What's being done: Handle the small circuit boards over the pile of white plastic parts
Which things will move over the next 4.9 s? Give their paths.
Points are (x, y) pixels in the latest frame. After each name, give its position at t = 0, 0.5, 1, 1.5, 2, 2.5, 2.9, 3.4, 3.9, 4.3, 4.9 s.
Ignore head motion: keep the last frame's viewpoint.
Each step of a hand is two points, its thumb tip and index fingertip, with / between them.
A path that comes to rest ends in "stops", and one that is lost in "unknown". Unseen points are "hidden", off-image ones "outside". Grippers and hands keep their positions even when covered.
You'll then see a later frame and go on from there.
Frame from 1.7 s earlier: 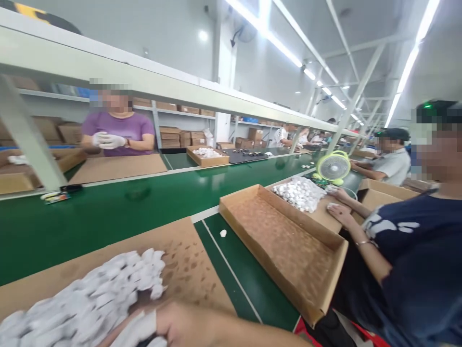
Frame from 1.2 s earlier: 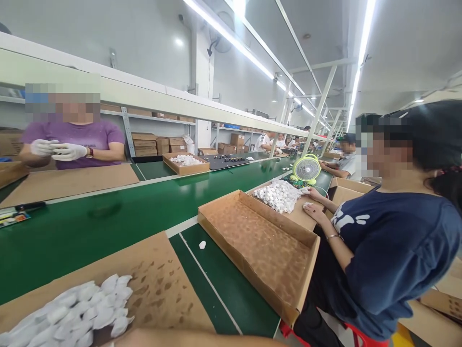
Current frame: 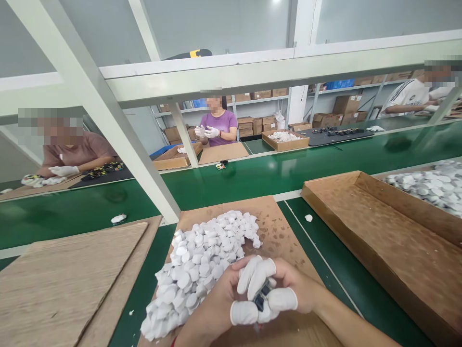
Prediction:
small green circuit board: (262, 294) (264, 288) (255, 295) (253, 285) (250, 277) (255, 281) (255, 281) (253, 281) (244, 279) stops
white plastic cap: (269, 308) (270, 296) (266, 304) (263, 294) (255, 277) (262, 280) (261, 275) (260, 273) (254, 275) (256, 271) (256, 276)
left hand: (275, 328)/(270, 298) (278, 320)/(268, 305) (259, 342)/(270, 285) (257, 308)/(265, 271) (249, 274)/(267, 278) (259, 274)/(269, 276) (265, 273)/(262, 281) (255, 265)/(263, 275) (241, 253)/(268, 269) (238, 249)/(268, 267) (239, 259)/(262, 274)
right hand: (270, 313)/(249, 303) (262, 312)/(257, 308) (276, 269)/(256, 285) (268, 269)/(243, 281) (261, 268)/(241, 265) (259, 272)/(239, 282) (255, 283)/(235, 270) (260, 288)/(236, 264) (252, 304)/(235, 263) (251, 296)/(237, 251) (265, 272)/(236, 252)

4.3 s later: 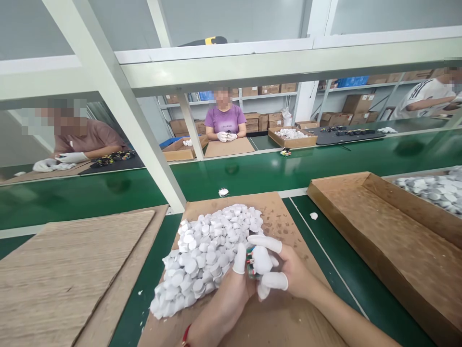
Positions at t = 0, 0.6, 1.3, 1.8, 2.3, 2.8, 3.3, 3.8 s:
small green circuit board: (253, 263) (252, 267) (259, 264) (257, 255) (267, 274) (253, 253) (253, 256) (249, 250)
white plastic cap: (262, 260) (261, 265) (266, 258) (263, 252) (277, 276) (253, 241) (259, 246) hidden
left hand: (246, 239)/(274, 258) (246, 248)/(266, 264) (250, 246)/(272, 273) (264, 258)/(274, 262) (276, 303)/(283, 269) (246, 242)/(261, 238) (249, 246)/(275, 255) (241, 242)/(262, 243)
right hand: (257, 283)/(244, 241) (272, 261)/(242, 242) (270, 243)/(244, 242) (268, 256)/(248, 239) (280, 293)/(247, 266) (260, 265)/(251, 224) (260, 261)/(253, 241) (251, 253)/(247, 236)

